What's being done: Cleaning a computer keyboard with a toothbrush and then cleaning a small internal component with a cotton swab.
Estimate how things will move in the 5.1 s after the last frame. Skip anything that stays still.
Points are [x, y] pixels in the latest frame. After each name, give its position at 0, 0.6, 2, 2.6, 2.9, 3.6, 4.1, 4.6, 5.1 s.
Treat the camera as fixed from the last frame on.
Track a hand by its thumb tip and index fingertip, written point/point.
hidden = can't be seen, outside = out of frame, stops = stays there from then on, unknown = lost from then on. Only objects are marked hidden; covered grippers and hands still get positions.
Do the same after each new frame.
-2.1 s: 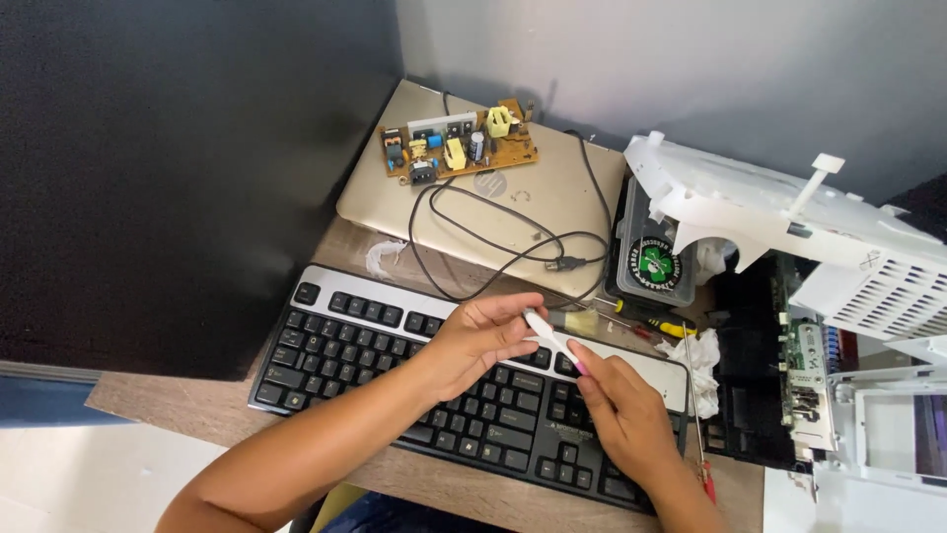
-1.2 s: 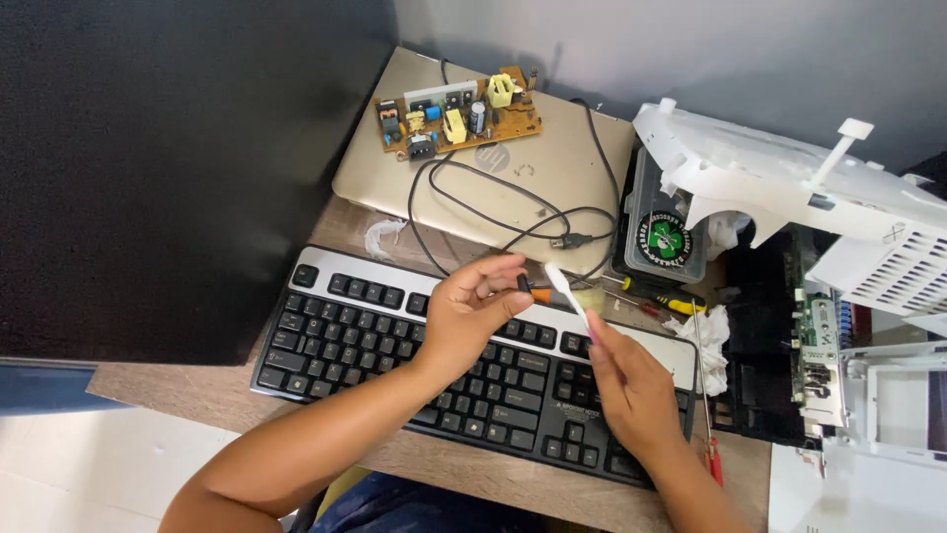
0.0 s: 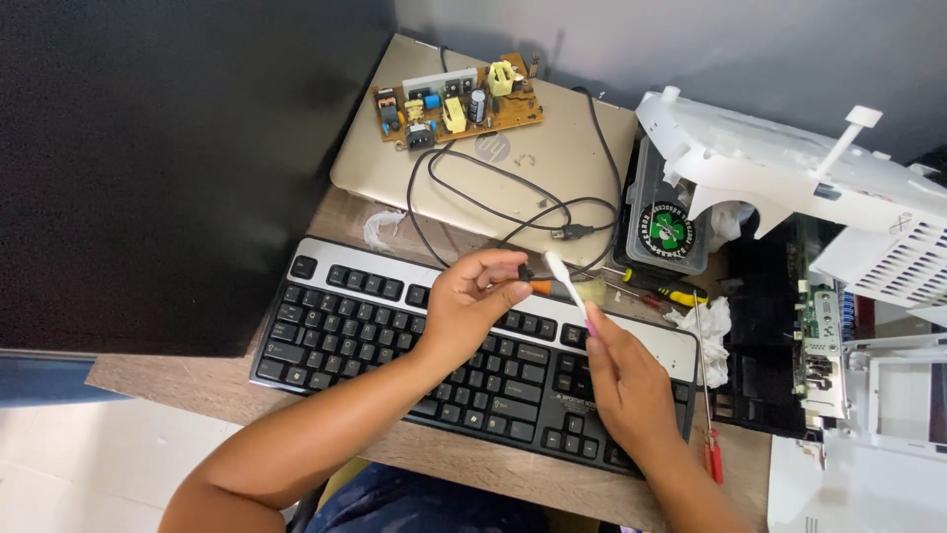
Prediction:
left hand: [527, 290]/[522, 258] [513, 267]/[527, 264] [527, 290]/[526, 261] [519, 276]/[515, 237] [517, 273]/[526, 255] [525, 284]/[525, 263] [524, 285]/[522, 263] [524, 284]/[526, 251] [519, 283]/[528, 251]

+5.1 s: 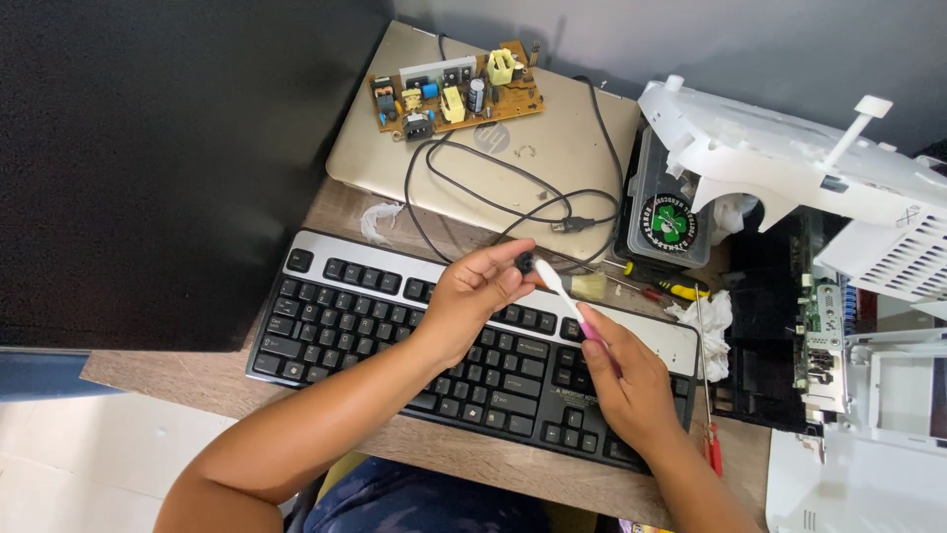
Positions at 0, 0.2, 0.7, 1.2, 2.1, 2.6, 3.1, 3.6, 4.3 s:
black keycap: [524, 262] [524, 262] [521, 264] [521, 262] [538, 278] [530, 274] [527, 279] [514, 257] [522, 261]
left hand: [519, 277]/[528, 244] [517, 275]/[529, 243] [520, 279]/[522, 251] [523, 277]/[523, 248] [527, 276]/[549, 260] [520, 273]/[543, 260] [524, 268]/[544, 257] [499, 250]/[523, 241] [511, 261]/[527, 244]
right hand: [589, 348]/[583, 309] [589, 346]/[581, 306] [585, 352]/[574, 313] [580, 352]/[572, 313] [612, 341]/[605, 304] [589, 349]/[582, 311] [591, 343]/[581, 309] [586, 346]/[579, 313] [595, 344]/[589, 307]

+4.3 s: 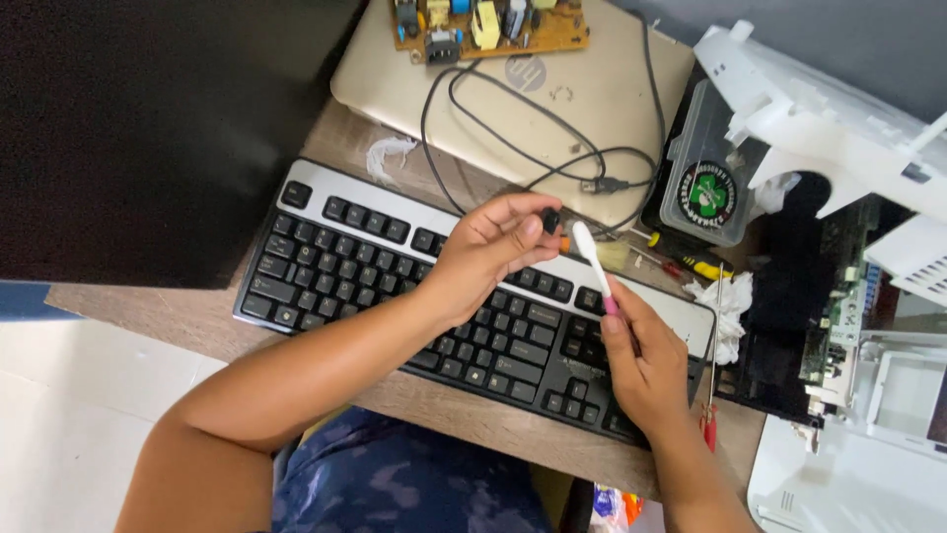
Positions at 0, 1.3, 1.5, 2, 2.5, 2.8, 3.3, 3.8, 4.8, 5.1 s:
black keycap: [549, 221] [552, 220] [553, 228] [559, 235] [558, 231] [558, 234] [555, 230] [557, 233] stops
left hand: [538, 220]/[556, 201] [546, 232]/[556, 206] [551, 240]/[557, 208] [556, 243]/[559, 220] [551, 233]/[565, 214] [549, 233]/[565, 211] [558, 248]/[564, 206] [553, 247]/[554, 216] [551, 245]/[556, 196] [557, 250]/[562, 196]

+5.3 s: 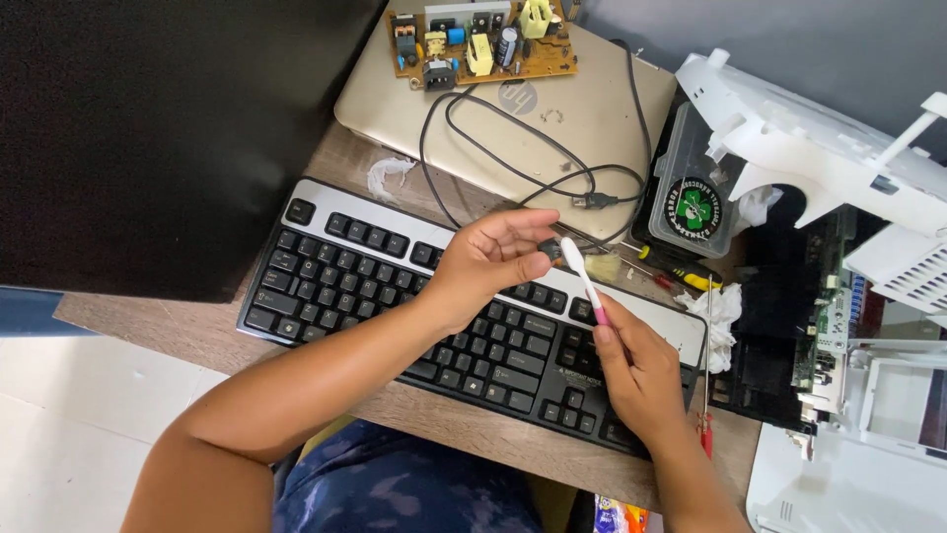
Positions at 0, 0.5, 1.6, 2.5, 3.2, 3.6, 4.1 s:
white and pink toothbrush: [599, 312] [598, 320] [599, 315] [595, 277] stops
black keycap: [549, 249] [548, 258] [549, 255] [564, 294] [700, 367] [677, 468] [686, 469]
left hand: [550, 262]/[552, 214] [553, 277]/[552, 220] [548, 256]/[554, 220] [563, 287]/[580, 277] [585, 352]/[607, 328] [569, 510]/[586, 495] [561, 492]/[581, 484]
right hand: [604, 324]/[597, 287] [605, 336]/[594, 303] [608, 330]/[596, 295] [606, 330]/[624, 293] [697, 374]/[711, 352] [678, 490]/[685, 461] [683, 488]/[692, 460]

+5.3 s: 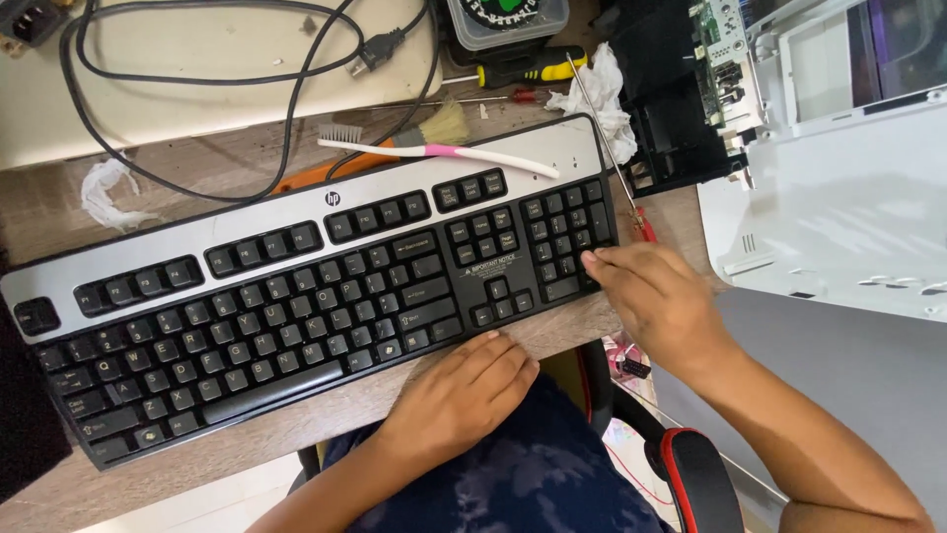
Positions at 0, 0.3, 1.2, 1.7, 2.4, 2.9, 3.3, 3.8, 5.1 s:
black keycap: [567, 265] [567, 265] [567, 265] [567, 265] [567, 265] hidden hidden hidden [377, 208]
long red-handled screwdriver: [618, 172] [618, 172] [618, 172] [668, 313] [639, 320] [589, 308] [586, 305] [606, 277] [629, 176]
left hand: [510, 376]/[535, 363] [514, 377]/[537, 362] [571, 389]/[586, 368] [553, 358]/[587, 307] [568, 361]/[591, 309] [572, 288]/[594, 258] [567, 283]/[593, 257] [561, 270]/[599, 237] [364, 232]/[392, 160]
right hand: [591, 281]/[588, 265] [587, 298]/[583, 263] [652, 226]/[645, 187] [750, 377]/[699, 323] [689, 403]/[649, 317] [586, 323]/[581, 311] [585, 319]/[578, 308] [603, 291]/[594, 279] [447, 166]/[441, 136]

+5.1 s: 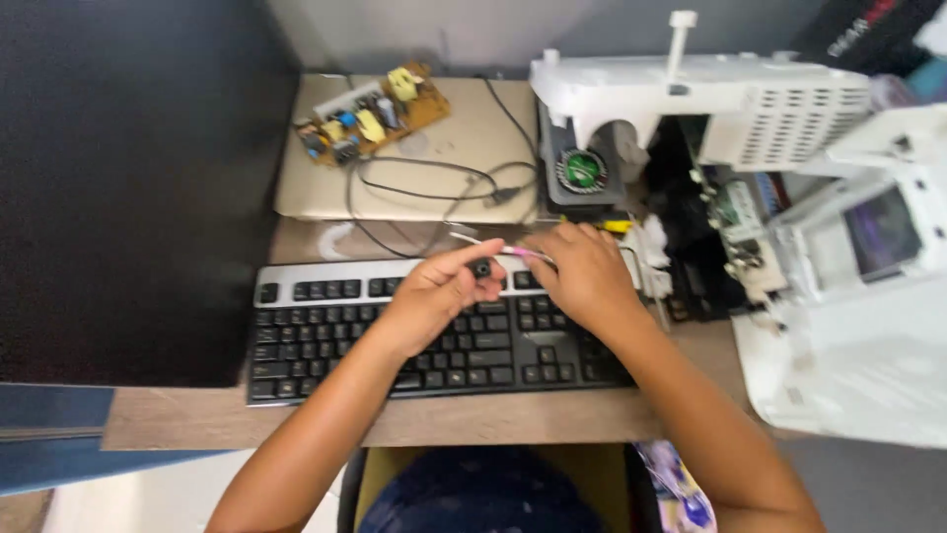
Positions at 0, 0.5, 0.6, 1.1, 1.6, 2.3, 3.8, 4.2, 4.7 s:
white and pink toothbrush: [521, 252] [667, 356] [672, 380] [665, 399] [675, 392] [666, 402] [679, 394] [670, 397] [710, 360]
right hand: [528, 261]/[529, 245] [676, 366]/[664, 337] [683, 388]/[667, 370] [686, 434]/[676, 422] [693, 400]/[669, 385] [718, 478]/[669, 402] [722, 445]/[684, 394] [688, 416]/[668, 394] [741, 382]/[721, 358]

